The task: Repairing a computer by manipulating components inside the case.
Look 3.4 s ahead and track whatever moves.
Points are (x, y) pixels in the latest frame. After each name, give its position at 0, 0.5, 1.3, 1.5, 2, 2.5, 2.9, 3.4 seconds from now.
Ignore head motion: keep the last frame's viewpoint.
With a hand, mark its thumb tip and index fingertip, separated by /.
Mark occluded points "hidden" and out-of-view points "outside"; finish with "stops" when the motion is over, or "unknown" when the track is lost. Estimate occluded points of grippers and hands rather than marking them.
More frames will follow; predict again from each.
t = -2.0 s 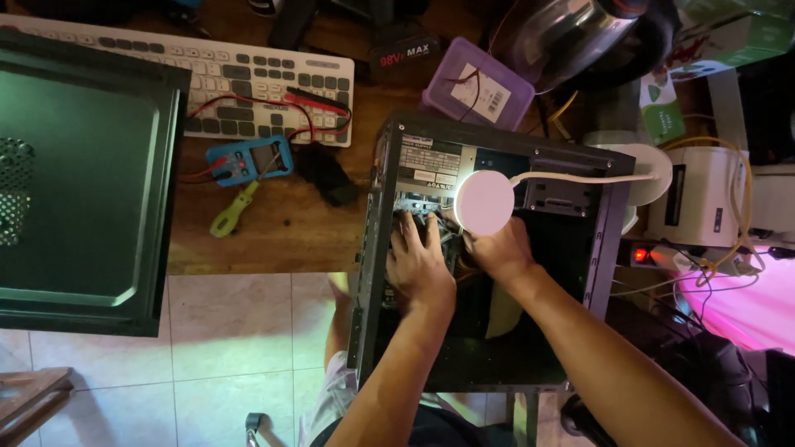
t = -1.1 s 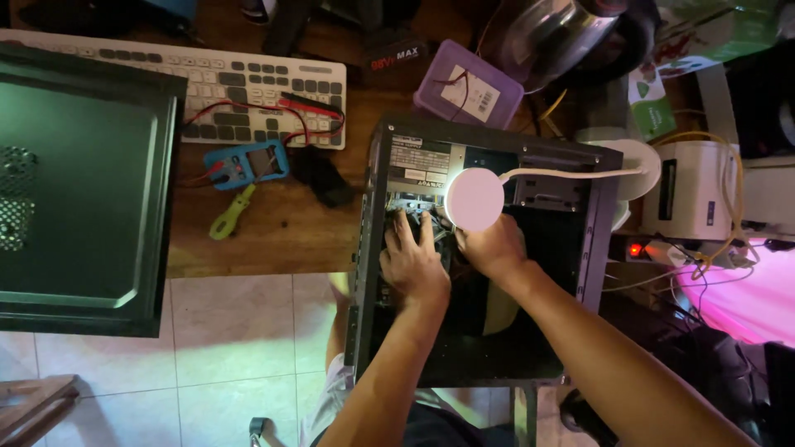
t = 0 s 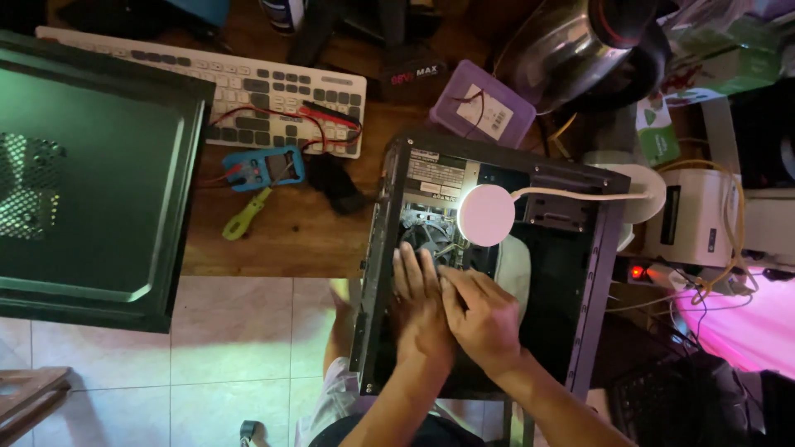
black CPU cooler fan: (429, 245) hidden hidden hidden hidden (430, 257) (456, 274) (438, 267)
left hand: (443, 292)/(422, 251) (446, 298)/(424, 260) (419, 310)/(406, 280) (430, 312)/(417, 282) (458, 311)/(445, 277) (439, 331)/(437, 290) (424, 262)/(424, 247) (413, 282)/(407, 258)
right hand: (446, 280)/(445, 269) (416, 219)/(403, 243) (412, 225)/(406, 235) (417, 257)/(419, 251) (412, 239)/(414, 243) (444, 278)/(442, 262) (456, 304)/(460, 294) (444, 298)/(451, 272)

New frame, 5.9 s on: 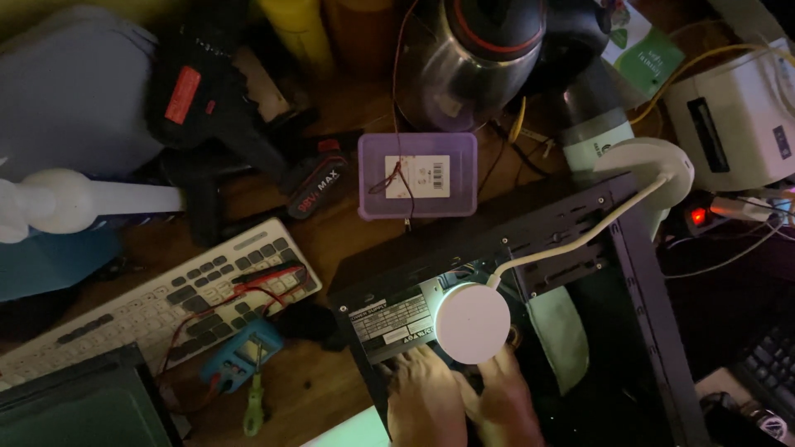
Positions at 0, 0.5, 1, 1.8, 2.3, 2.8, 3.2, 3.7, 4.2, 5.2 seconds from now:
left hand: (431, 362)/(416, 357) (434, 369)/(408, 356) (453, 383)/(432, 359) (512, 393)/(498, 355) (509, 428)/(494, 374) (488, 405)/(471, 358) (489, 420)/(458, 368) (510, 383)/(484, 361) (523, 370)/(473, 358) (517, 335)/(485, 312)

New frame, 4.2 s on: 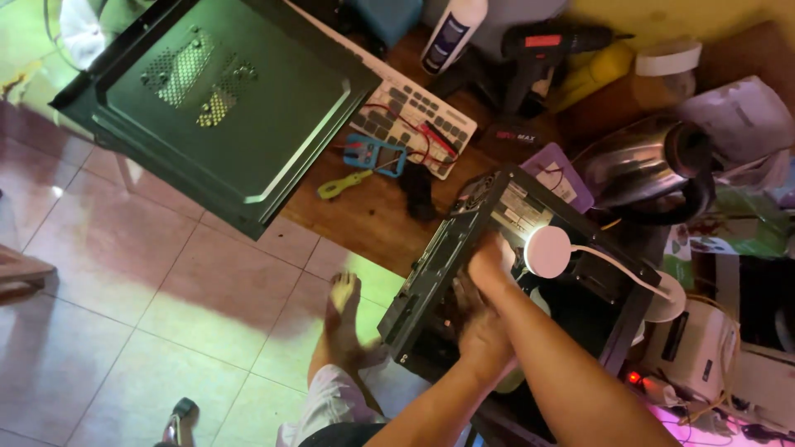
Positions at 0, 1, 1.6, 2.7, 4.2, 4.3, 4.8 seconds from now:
left hand: (518, 322)/(494, 293) (509, 317)/(499, 292) (512, 319)/(504, 305) (476, 311)/(469, 294) (490, 310)/(479, 273) (488, 310)/(476, 271) (492, 315)/(486, 270)
right hand: (468, 231)/(463, 227) (471, 242)/(471, 241) (480, 229)/(469, 235) (473, 227)/(463, 227) (470, 240)/(472, 244) (471, 239)/(472, 243) (497, 262)/(496, 257)

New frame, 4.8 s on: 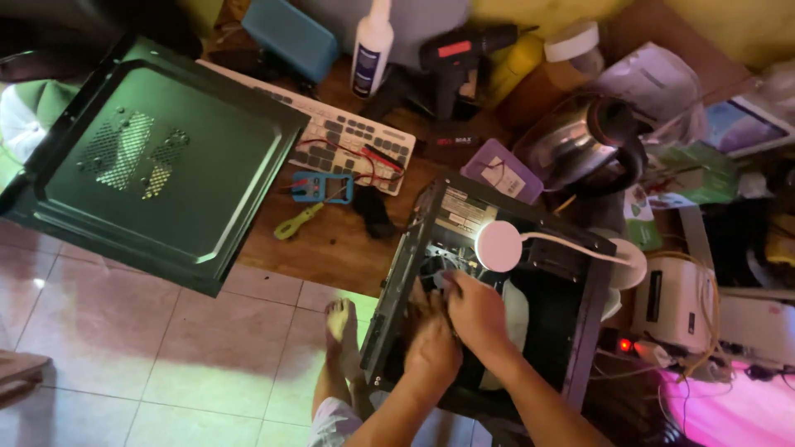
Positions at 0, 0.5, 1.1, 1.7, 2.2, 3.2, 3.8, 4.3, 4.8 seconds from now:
black CPU cooler fan: (439, 276) (451, 275) (449, 270) (450, 273) (460, 283) (446, 284) (443, 282) (447, 295) (444, 294)
left hand: (453, 329)/(439, 287) (454, 307)/(431, 266) (430, 270)/(422, 255) (433, 269)/(424, 252) (443, 317)/(453, 285) (434, 310)/(440, 279) (438, 303)/(441, 281) (447, 310)/(453, 274) (444, 321)/(461, 275)
right hand: (445, 277)/(446, 272) (461, 297)/(469, 287) (460, 292)/(474, 291) (472, 291)/(477, 290) (480, 319)/(483, 311) (460, 312)/(461, 315) (446, 316)/(451, 311) (453, 331)/(452, 321) (430, 316)/(424, 311)

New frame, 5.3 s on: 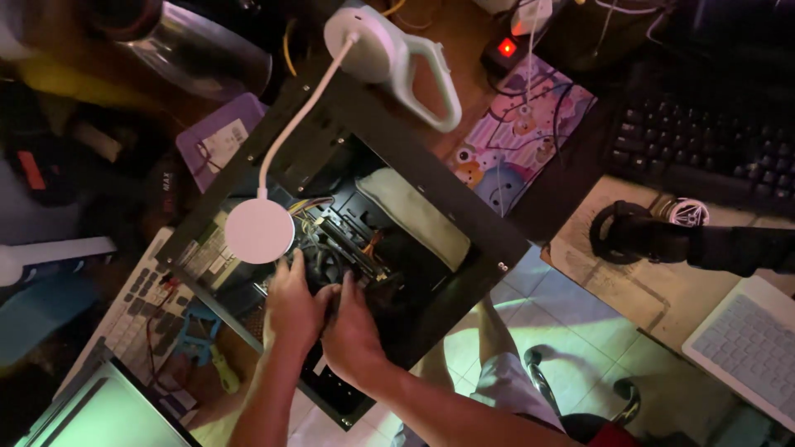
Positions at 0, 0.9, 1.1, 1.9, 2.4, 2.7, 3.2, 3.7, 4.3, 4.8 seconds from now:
left hand: (335, 290)/(294, 248) (330, 289)/(296, 249) (326, 290)/(297, 249) (318, 295)/(295, 250) (320, 295)/(292, 251) (325, 292)/(294, 250) (331, 289)/(291, 249) (332, 282)/(287, 245) (330, 280)/(288, 242) (326, 278)/(287, 239)
right hand: (329, 310)/(350, 272) (330, 322)/(343, 277) (326, 338)/(338, 283) (334, 318)/(335, 280) (338, 290)/(344, 278) (343, 295)/(345, 284) (343, 279)/(344, 270) (346, 274)/(344, 265) (372, 243)/(367, 240) (380, 243)/(372, 243)

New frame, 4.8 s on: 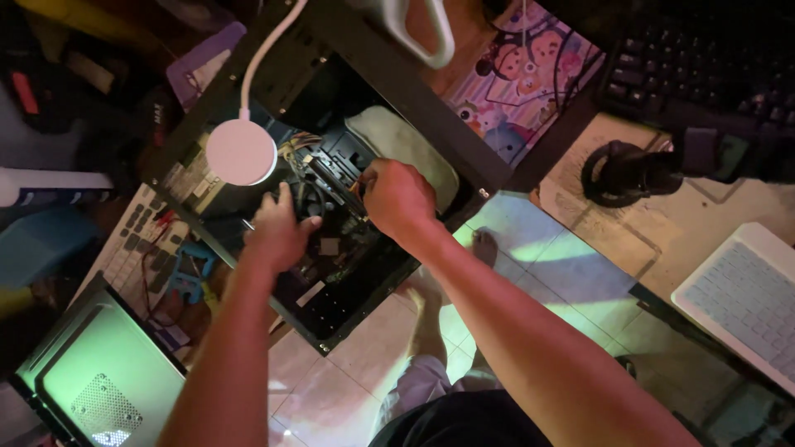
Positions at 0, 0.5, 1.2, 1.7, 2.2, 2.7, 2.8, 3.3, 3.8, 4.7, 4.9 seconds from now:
black CPU cooler fan: (301, 205) (306, 203) (299, 202) (296, 204) (297, 205) (301, 206) (297, 206) (292, 204) (307, 205) (319, 220) (321, 220)
left hand: (320, 221)/(281, 181) (326, 220)/(284, 183) (326, 223)/(277, 187) (325, 222)/(275, 187) (295, 210)/(281, 188) (299, 209)/(285, 191) (296, 209)/(281, 192) (320, 222)/(273, 193) (327, 229)/(283, 188) (338, 234)/(338, 215) (336, 228)/(339, 214)
right hand: (372, 181)/(364, 182) (362, 180)/(358, 183) (332, 208)/(333, 202) (327, 207)/(328, 206) (329, 215)/(330, 210) (341, 222)/(326, 216) (327, 219)/(318, 216) (322, 214)/(321, 209) (363, 200)/(363, 198) (371, 189)/(371, 182) (365, 226)/(364, 220)

